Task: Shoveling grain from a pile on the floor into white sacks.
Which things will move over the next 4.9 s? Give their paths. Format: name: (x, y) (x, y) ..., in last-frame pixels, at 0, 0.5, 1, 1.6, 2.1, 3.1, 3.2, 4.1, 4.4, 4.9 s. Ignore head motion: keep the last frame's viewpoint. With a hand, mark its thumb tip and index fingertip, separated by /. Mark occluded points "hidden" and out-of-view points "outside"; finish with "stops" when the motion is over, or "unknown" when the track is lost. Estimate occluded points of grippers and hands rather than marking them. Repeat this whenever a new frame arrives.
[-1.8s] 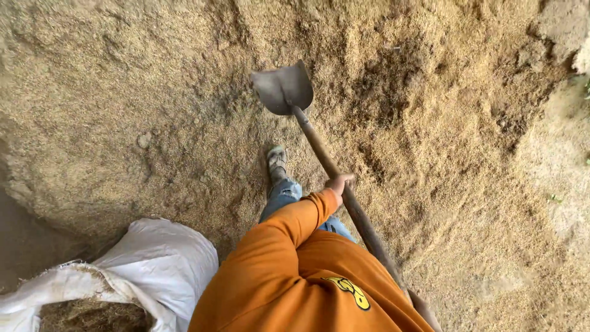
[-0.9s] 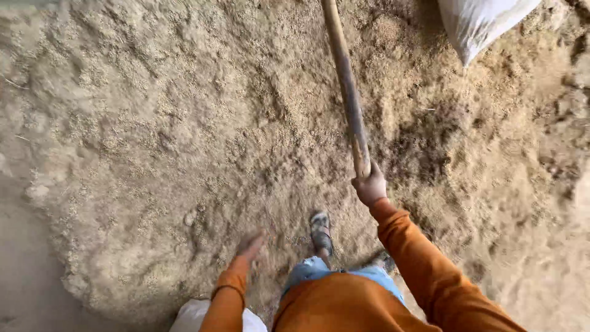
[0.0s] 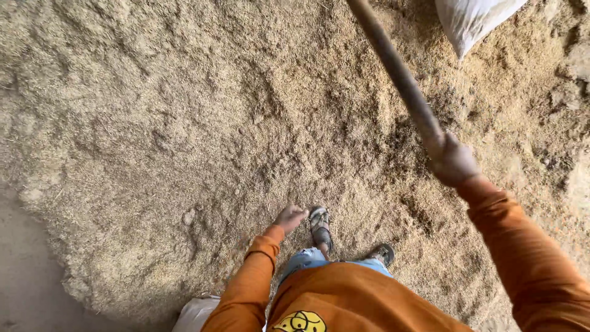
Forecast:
metal shovel with wooden handle: (375, 33) (349, 101) (356, 180) (328, 137) (310, 101) (266, 218) (251, 227) outside (177, 299) (301, 186)
left hand: (308, 211)/(305, 215) (381, 140)/(381, 147) (390, 205)/(385, 211) (360, 170)/(357, 172) (341, 124)/(339, 129) (311, 208)/(314, 213) (298, 211)/(300, 218) outside (204, 289)/(208, 286) (339, 188)/(338, 194)
right hand: (436, 155)/(441, 147) (392, 224)/(402, 199) (414, 298)/(421, 281) (377, 249)/(384, 230) (371, 211)/(373, 191) (418, 244)/(419, 236) (404, 234)/(402, 227) (278, 267)/(286, 267) (351, 260)/(357, 252) (426, 269)/(435, 268)

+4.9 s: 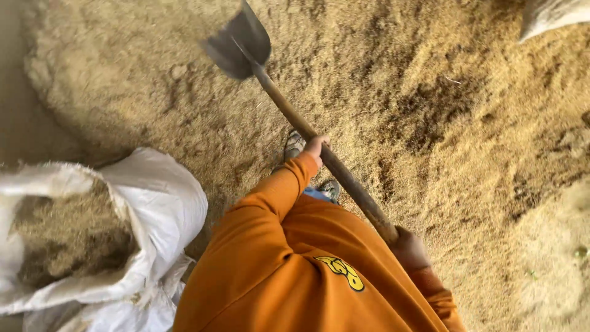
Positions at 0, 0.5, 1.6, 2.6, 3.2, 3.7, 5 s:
metal shovel with wooden handle: (295, 118) (333, 127) (317, 66) (208, 106) (101, 149) (76, 218) (371, 166)
left hand: (329, 136)/(326, 141) (355, 149)/(350, 154) (337, 102)/(331, 106) (248, 98)/(249, 103) (125, 113)/(130, 118) (102, 202)/(104, 195) (369, 194)/(364, 194)
right hand: (383, 236)/(389, 237) (364, 244)/(370, 247) (346, 193)/(357, 184) (373, 159)/(368, 151) (316, 126)/(317, 122) (337, 139)/(330, 128) (386, 289)/(390, 289)

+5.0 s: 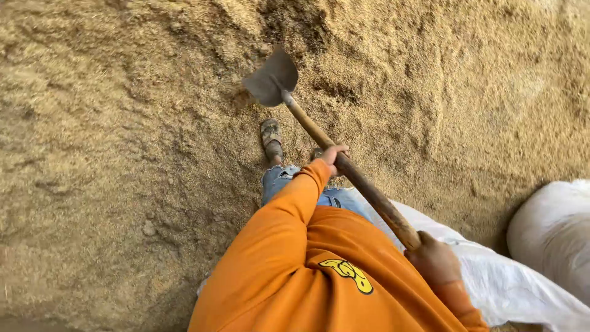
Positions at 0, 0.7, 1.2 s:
metal shovel with wooden handle: (317, 135) (311, 97) (319, 88)
left hand: (349, 145)/(345, 149) (339, 110)/(336, 118) (349, 112)/(347, 114)
right hand: (407, 248)/(416, 239) (400, 195)/(407, 187) (395, 200)/(401, 188)

